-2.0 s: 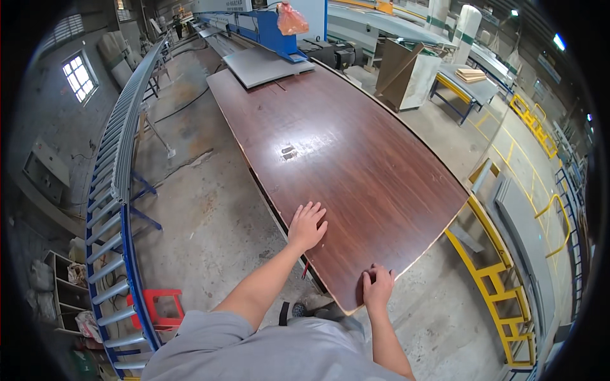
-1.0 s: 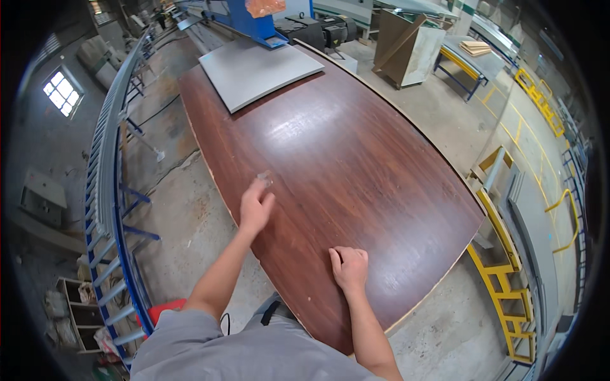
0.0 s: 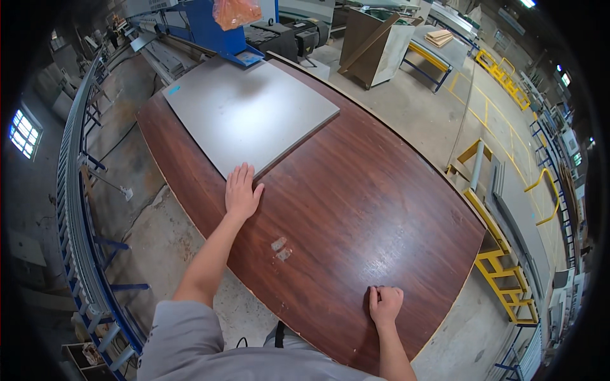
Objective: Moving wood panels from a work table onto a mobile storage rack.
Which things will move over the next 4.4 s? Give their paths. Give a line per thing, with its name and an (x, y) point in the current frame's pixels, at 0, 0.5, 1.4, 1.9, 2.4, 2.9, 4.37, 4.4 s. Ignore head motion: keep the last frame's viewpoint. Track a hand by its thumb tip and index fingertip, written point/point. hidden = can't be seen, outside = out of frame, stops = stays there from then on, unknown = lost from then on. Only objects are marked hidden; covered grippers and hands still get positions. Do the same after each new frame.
grey wood panel with blue corner sticker: (248, 112) (237, 110) (274, 217) (360, 322) outside outside (547, 328) (548, 326)
left hand: (260, 185)/(250, 166) (244, 178)/(223, 169) (303, 322)/(279, 301) (294, 374)/(284, 367) (305, 366)/(308, 360) (233, 318)/(221, 312) (520, 279)/(509, 284) (522, 279)/(512, 283)
right hand: (372, 288)/(376, 292) (343, 131)/(353, 121) (398, 226)/(409, 217) (407, 317)/(424, 309) (402, 347)/(415, 341) (427, 375)/(424, 372) (518, 368)/(511, 373) (519, 368)/(511, 373)

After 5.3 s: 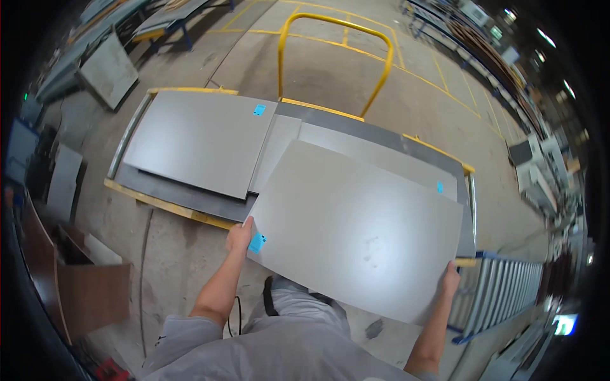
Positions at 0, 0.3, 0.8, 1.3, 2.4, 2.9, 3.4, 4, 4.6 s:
grey wood panel with blue corner sticker: (357, 231) (361, 182) (349, 162) (339, 156) (345, 166) (218, 190) stops
left hand: (251, 219)/(244, 229) (264, 204)/(252, 210) (273, 214)/(254, 216) (267, 213)/(251, 210) (272, 354)/(267, 352) (234, 349)/(234, 347) (216, 377)/(218, 375) outside (64, 335)/(62, 333)
right hand: (451, 259)/(444, 269) (446, 213)/(441, 225) (425, 192)/(421, 200) (414, 190)/(410, 199) (402, 197)/(412, 200) (263, 260)/(265, 261) (138, 285)/(142, 284) (65, 313)/(62, 305) unknown

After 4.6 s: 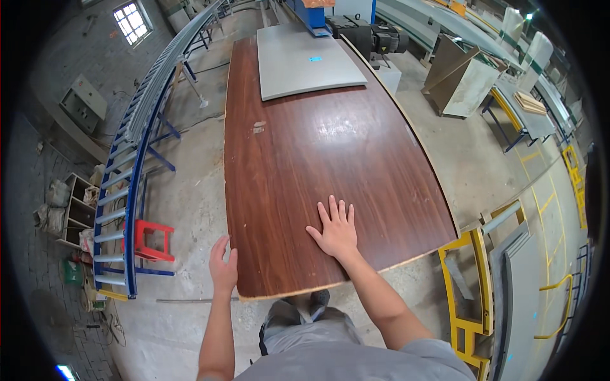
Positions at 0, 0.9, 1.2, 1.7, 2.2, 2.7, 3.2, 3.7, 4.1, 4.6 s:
grey wood panel with blue inset sticker: (305, 61) (305, 61) (310, 77) (308, 85) (304, 133) (320, 243) (350, 328) (419, 352) (484, 366) (520, 342)
left hand: (231, 251)/(223, 238) (289, 122)/(287, 108) (278, 110)/(267, 104) (278, 121)/(268, 111) (256, 222)/(248, 202) (244, 322)/(255, 325) (257, 311)/(279, 311) (338, 342)/(356, 329) (446, 363)/(454, 353) (498, 344)/(501, 341)

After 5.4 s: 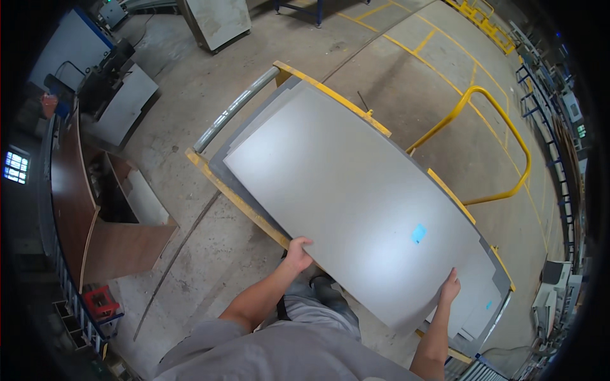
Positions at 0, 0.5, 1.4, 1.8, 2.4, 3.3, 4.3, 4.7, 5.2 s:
grey wood panel with blue inset sticker: (348, 205) (351, 199) (373, 192) (373, 196) (377, 200) (341, 186) stops
left hand: (310, 239)/(317, 231) (313, 226)/(301, 219) (305, 221)/(301, 213) (298, 221)/(297, 215) (263, 281)/(260, 272) (246, 376)/(243, 375) (180, 360)/(180, 359) (169, 349)/(175, 346) (107, 317)/(105, 314)
right hand: (454, 268)/(450, 280) (442, 250)/(440, 257) (420, 267)/(425, 271) (409, 274)/(414, 279) (407, 271)/(413, 274) (318, 265)/(318, 264) (118, 294)/(117, 289) (85, 275)/(83, 268) (86, 267)/(83, 253)

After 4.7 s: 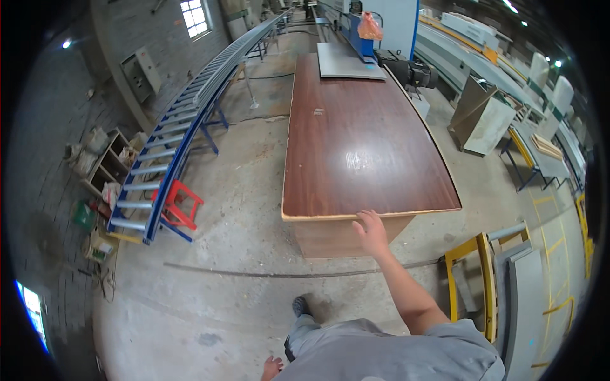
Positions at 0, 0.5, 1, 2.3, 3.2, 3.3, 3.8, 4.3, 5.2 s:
long grey wood panel with blue sticker: (348, 62) (348, 62) (348, 62) (364, 99) (365, 190) (370, 197) (419, 266) (480, 333) hidden
left hand: (276, 355)/(277, 353) (230, 256)/(226, 248) (301, 177)/(294, 163) (320, 127)/(312, 119) (309, 274)/(312, 280) (319, 260)/(329, 267) (339, 219)/(350, 220) (427, 300)/(433, 291) unknown
right hand: (356, 224)/(360, 214) (338, 209)/(351, 194) (380, 160)/(392, 153) (402, 128)/(409, 125) (396, 281)/(390, 276) (408, 287)/(402, 282) (460, 340)/(457, 335) outside unknown

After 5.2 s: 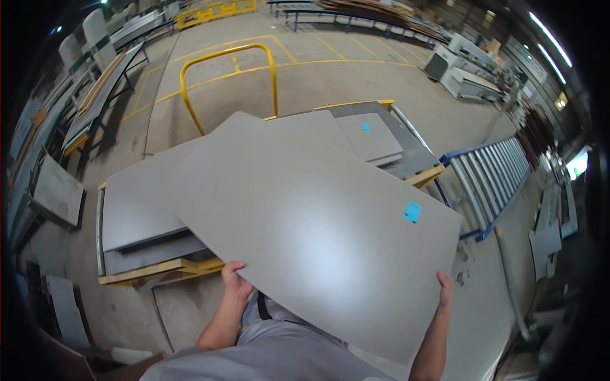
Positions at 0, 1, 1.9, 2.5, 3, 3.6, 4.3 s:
long grey wood panel with blue sticker: (319, 238) (356, 150) (322, 159) (319, 158) (317, 158) (330, 146) (320, 152)
left hand: (240, 264)/(248, 246) (369, 187)/(363, 183) (320, 202)/(317, 202) (321, 198)/(318, 197) (319, 198)/(317, 198) (375, 268)/(370, 274) (380, 223)/(371, 225)
right hand: (438, 274)/(431, 272) (444, 129)/(440, 133) (390, 130)/(389, 132) (388, 131)/(389, 133) (386, 131)/(388, 133) (386, 150)/(383, 139) (399, 145)/(399, 146)

